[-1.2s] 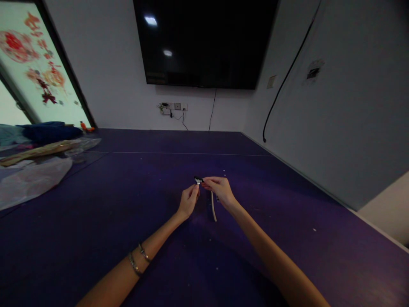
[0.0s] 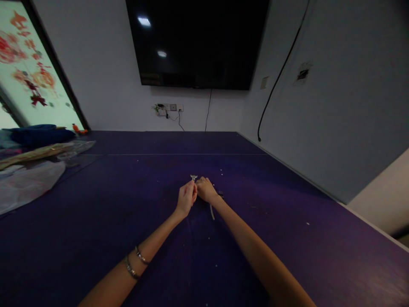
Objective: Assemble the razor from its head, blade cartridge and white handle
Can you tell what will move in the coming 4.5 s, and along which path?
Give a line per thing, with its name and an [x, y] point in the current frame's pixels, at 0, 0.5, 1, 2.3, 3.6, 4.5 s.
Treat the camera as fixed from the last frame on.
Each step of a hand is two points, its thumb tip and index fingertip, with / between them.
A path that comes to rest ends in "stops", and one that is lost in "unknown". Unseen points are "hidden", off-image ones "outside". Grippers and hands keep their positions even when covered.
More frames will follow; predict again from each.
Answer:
black and silver razor handle: [194, 180] [191, 178] [191, 179] [209, 187] [207, 186] [205, 186]
white toothbrush: [212, 208] [212, 208] [211, 202] [236, 178] [231, 175] [230, 179]
left hand: [194, 181]/[196, 192] [192, 179]/[194, 190] [192, 179]/[194, 190] [214, 190]/[210, 189] [213, 189]/[207, 188] [212, 189]/[206, 188]
right hand: [195, 188]/[195, 190] [208, 196]/[207, 188] [210, 201]/[209, 189] [241, 185]/[235, 181] [236, 181]/[229, 177] [237, 184]/[230, 179]

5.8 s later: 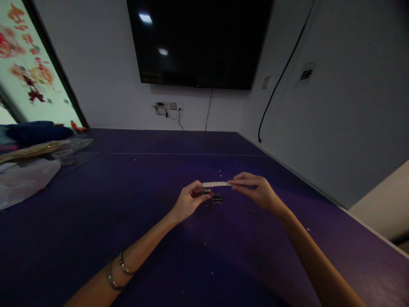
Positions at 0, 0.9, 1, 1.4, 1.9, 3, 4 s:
black and silver razor handle: [204, 191] [203, 194] [204, 193] [204, 194] [205, 192] [206, 194] [202, 183]
white toothbrush: [226, 183] [225, 186] [224, 186] [225, 186] [228, 182] [233, 184] [221, 198]
left hand: [212, 197]/[206, 194] [211, 196]/[207, 194] [211, 196]/[206, 194] [211, 195]/[205, 194] [211, 196]/[206, 195] [212, 198]/[207, 196] [202, 186]/[205, 191]
right hand: [233, 188]/[227, 183] [235, 188]/[226, 184] [234, 188]/[226, 183] [235, 188]/[227, 183] [237, 187]/[230, 182] [238, 187]/[233, 182] [220, 194]/[213, 195]

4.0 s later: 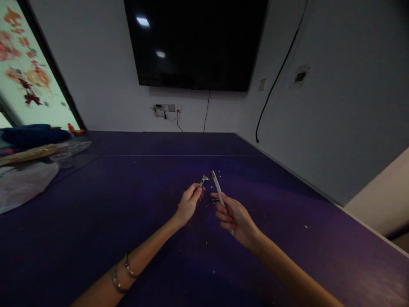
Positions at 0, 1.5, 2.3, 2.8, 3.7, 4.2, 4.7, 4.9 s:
black and silver razor handle: [202, 183] [201, 185] [202, 187] [201, 184] [202, 189] [204, 192] [206, 201] [208, 204]
white toothbrush: [221, 198] [218, 208] [216, 211] [215, 210] [224, 187] stops
left hand: [203, 187]/[205, 191] [202, 188]/[204, 192] [203, 190]/[205, 192] [202, 188]/[204, 190] [205, 190]/[208, 194] [205, 193]/[210, 199] [205, 196]/[211, 207] [206, 197]/[212, 209]
right hand: [220, 194]/[213, 195] [218, 206]/[212, 205] [215, 210]/[209, 209] [216, 211]/[209, 211] [224, 180]/[233, 197] stops

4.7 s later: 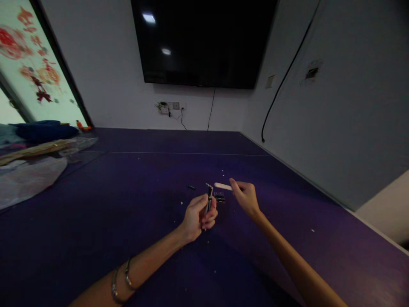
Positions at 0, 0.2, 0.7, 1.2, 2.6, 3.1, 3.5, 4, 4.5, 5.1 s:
black and silver razor handle: [210, 200] [211, 203] [208, 199] [207, 192] [204, 189] [204, 190] [204, 189] [205, 189] [203, 189] [201, 198]
white toothbrush: [231, 188] [229, 190] [231, 188] [235, 186] [215, 205] [211, 214] [210, 219] [217, 208] [223, 185] [215, 188]
left hand: [209, 194]/[214, 206] [210, 195]/[215, 208] [209, 193]/[213, 205] [209, 195]/[211, 197] [210, 191]/[208, 194] [211, 192]/[210, 195] [211, 191]/[210, 195] [211, 192]/[210, 195] [208, 189]/[208, 193] [206, 198]/[208, 197]
right hand: [230, 181]/[236, 196] [230, 181]/[236, 196] [232, 181]/[236, 196] [237, 177]/[246, 191] [215, 209]/[210, 213] [214, 214]/[207, 223] [213, 217]/[205, 225] [217, 214]/[211, 222] [223, 191]/[216, 194] [219, 187]/[220, 193]

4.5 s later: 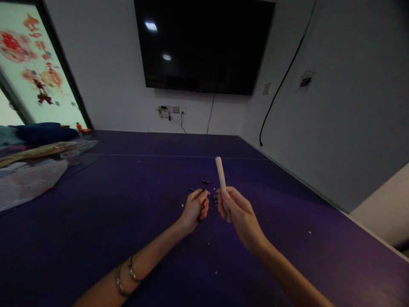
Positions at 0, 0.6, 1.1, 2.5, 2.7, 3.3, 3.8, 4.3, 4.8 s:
black and silver razor handle: [204, 191] [202, 200] [202, 199] [206, 200] [208, 197] [210, 201] [209, 199] [207, 201] [199, 192]
white toothbrush: [223, 187] [215, 190] [217, 189] [224, 189] [231, 187] [229, 194] [228, 193] [229, 191] [238, 177]
left hand: [209, 191]/[208, 195] [206, 200]/[208, 199] [207, 201]/[208, 201] [211, 202]/[213, 200] [212, 199]/[216, 196] [214, 201]/[217, 200] [214, 201]/[217, 199] [212, 198]/[215, 198] [204, 187]/[205, 185]
right hand: [224, 192]/[217, 195] [219, 190]/[220, 196] [218, 190]/[220, 196] [225, 189]/[227, 195] [233, 186]/[238, 198] [231, 194]/[231, 199] [230, 194]/[228, 198] [231, 193]/[231, 199] [235, 179]/[230, 183]

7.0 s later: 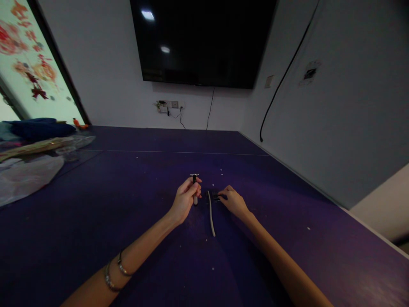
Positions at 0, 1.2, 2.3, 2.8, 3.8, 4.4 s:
black and silver razor handle: [195, 188] [199, 190] [208, 199] [207, 199] [203, 196] [199, 195]
blade cartridge with green strip: [217, 196] [214, 184] [207, 188] [206, 187] [206, 183] [197, 176]
left hand: [200, 183]/[200, 182] [205, 189]/[204, 183] [217, 207]/[208, 207] [216, 206]/[208, 206] [213, 198]/[204, 198] [200, 184]/[206, 185]
right hand: [221, 196]/[218, 195] [219, 184]/[216, 183] [214, 189]/[210, 186] [214, 190]/[211, 188] [215, 187]/[212, 177] [201, 203]/[203, 208]

